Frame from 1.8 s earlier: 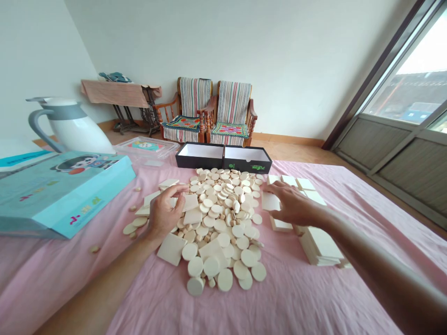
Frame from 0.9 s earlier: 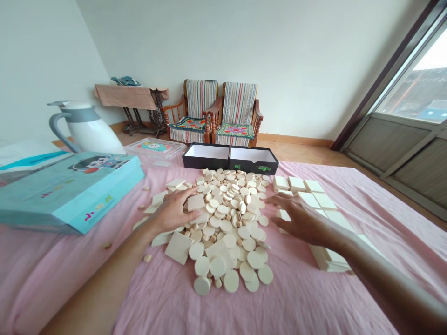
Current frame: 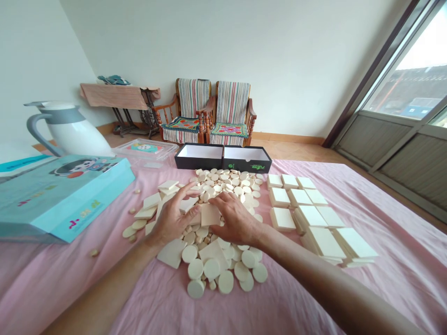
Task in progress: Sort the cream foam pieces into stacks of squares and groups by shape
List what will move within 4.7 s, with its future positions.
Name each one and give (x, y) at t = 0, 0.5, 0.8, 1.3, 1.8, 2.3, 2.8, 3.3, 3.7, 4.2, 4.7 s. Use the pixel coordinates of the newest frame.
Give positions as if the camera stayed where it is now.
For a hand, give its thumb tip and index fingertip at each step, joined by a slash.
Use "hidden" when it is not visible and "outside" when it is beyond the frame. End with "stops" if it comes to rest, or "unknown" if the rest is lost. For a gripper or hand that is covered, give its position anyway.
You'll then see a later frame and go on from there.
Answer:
cream foam square: (210, 215) (285, 213) stops
cream foam square: (189, 204) (189, 204) (189, 204) (185, 201) (193, 198) (220, 225) (281, 195) stops
left hand: (202, 206)/(197, 183) (189, 193)/(187, 183) (186, 191)/(185, 184) (190, 203)/(185, 196) (194, 201)/(191, 191) (211, 214)/(220, 207) (208, 208)/(211, 204) (207, 208)/(209, 205) stops
right hand: (215, 226)/(210, 205) (290, 222)/(280, 205) (289, 225)/(280, 206) (288, 215)/(282, 204) (258, 219)/(251, 210) (222, 222)/(213, 205) (286, 207)/(274, 195) (272, 199)/(274, 188) (275, 198)/(274, 184) (280, 199)/(275, 183) (276, 195)/(273, 179)

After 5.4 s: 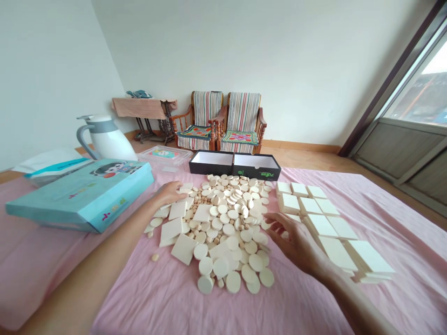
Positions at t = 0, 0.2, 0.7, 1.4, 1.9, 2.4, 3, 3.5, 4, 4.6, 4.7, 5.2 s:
cream foam square: (185, 189) (188, 189) (208, 182) (236, 201) (273, 225) (312, 240) (305, 252) (305, 252) (305, 252) hidden hidden hidden
cream foam square: hidden hidden (219, 195) (224, 205) (224, 205) (224, 205) (224, 205) (223, 207) (271, 264) (299, 255) (299, 255) (297, 251)
left hand: (187, 196)/(186, 187) (191, 196)/(189, 188) (215, 185)/(215, 182) (229, 187)/(225, 188) (267, 221)/(258, 221) (249, 228)/(247, 230) (221, 208)/(221, 202) (220, 214)/(226, 202) (261, 273)/(275, 227) (246, 226)/(250, 208) (240, 218)/(243, 204) (229, 204)/(229, 200)
right hand: (268, 229)/(264, 220) (268, 229)/(263, 221) (270, 229)/(264, 221) (271, 229)/(266, 224) (262, 235)/(267, 206) (305, 252)/(301, 228) (310, 253)/(300, 242) (314, 243)/(306, 237) (280, 280)/(262, 239) (299, 271)/(289, 244) (300, 270)/(290, 242) (294, 260)/(290, 244)

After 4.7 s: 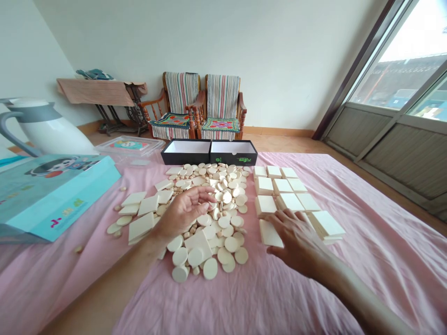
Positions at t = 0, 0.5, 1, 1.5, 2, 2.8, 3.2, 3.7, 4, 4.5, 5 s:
left hand: (211, 206)/(215, 192) (199, 194)/(201, 189) (192, 193)/(195, 190) (184, 188)/(186, 185) (182, 190)/(186, 187) (185, 189)/(188, 188) (185, 190)/(188, 188) (186, 189)/(188, 188) (185, 189)/(188, 188) (185, 190)/(188, 188) (181, 187)/(184, 184)
right hand: (271, 245)/(262, 222) (266, 238)/(262, 224) (268, 242)/(258, 240) (236, 205)/(231, 200) (215, 181)/(210, 181) (275, 217)/(276, 220) (279, 232)/(270, 228) (272, 240)/(266, 239) (268, 240)/(258, 225) stops

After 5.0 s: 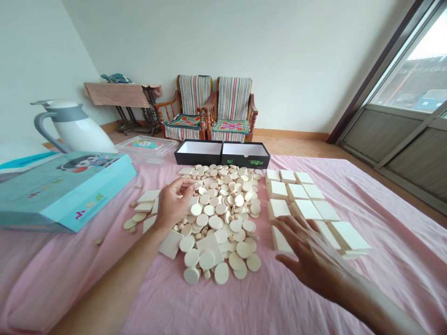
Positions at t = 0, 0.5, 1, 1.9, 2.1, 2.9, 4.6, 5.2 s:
cream foam square: (186, 170) (187, 169) (193, 167) (258, 232) (265, 252) (284, 238) (279, 240) (279, 240)
left hand: (195, 187)/(197, 184) (188, 176)/(190, 169) (200, 173)/(197, 165) (246, 237)/(246, 205) (238, 224)/(241, 208) (228, 213)/(231, 206) (187, 192)/(193, 187) (187, 192)/(193, 188)
right hand: (280, 249)/(271, 229) (251, 234)/(244, 235) (253, 232)/(245, 235) (272, 233)/(264, 217) (275, 236)/(266, 226) (282, 246)/(273, 227) (215, 182)/(209, 179) (215, 178)/(210, 176)

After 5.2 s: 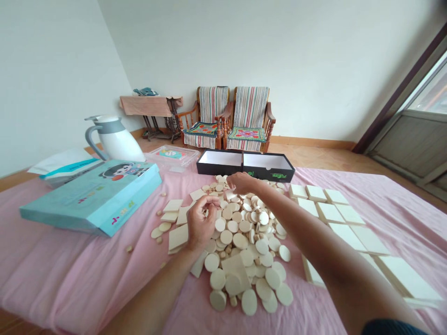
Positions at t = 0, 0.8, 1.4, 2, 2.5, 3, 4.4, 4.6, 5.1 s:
cream foam square: hidden (340, 248) (320, 261) (320, 267) stops
left hand: (213, 205)/(219, 201) (219, 207)/(225, 202) (220, 207)/(226, 203) (220, 207)/(225, 203) (230, 220)/(231, 207) (206, 213)/(202, 198) (241, 186)/(242, 176) (247, 175)/(252, 167) (245, 171)/(253, 167)
right hand: (237, 190)/(232, 187) (348, 268)/(339, 234) (327, 280)/(322, 250) (331, 269)/(319, 241) (264, 219)/(276, 193) unknown

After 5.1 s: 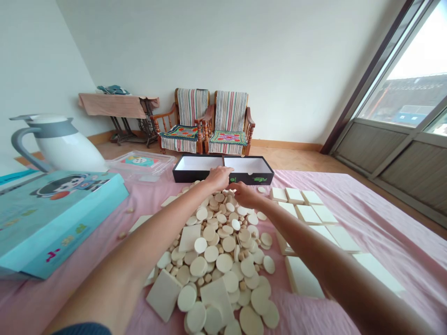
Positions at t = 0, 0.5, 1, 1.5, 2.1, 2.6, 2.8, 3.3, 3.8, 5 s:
cream foam square: hidden (158, 234) (159, 232) (215, 248) (286, 234) (299, 237) (301, 241) stops
cream foam square: (217, 301) (217, 301) (217, 301) (217, 301) (217, 301) (217, 301) (217, 301) (235, 272) (250, 247) (282, 191)
left hand: (226, 178)/(234, 172) (166, 217)/(175, 208) (160, 246)/(169, 222) (221, 264)/(219, 217) (238, 262)/(234, 223) (206, 227)/(205, 216) (200, 223)/(201, 219) (208, 330)/(213, 291) outside (233, 234)/(238, 218)
right hand: (241, 195)/(229, 190) (243, 210)/(239, 202) (223, 212)/(217, 200) (218, 270)/(215, 235) (287, 250)/(278, 222) (301, 245)/(290, 221) (277, 267)/(262, 244) (228, 320)/(212, 299) (263, 262)/(246, 239) (285, 196)/(280, 186)

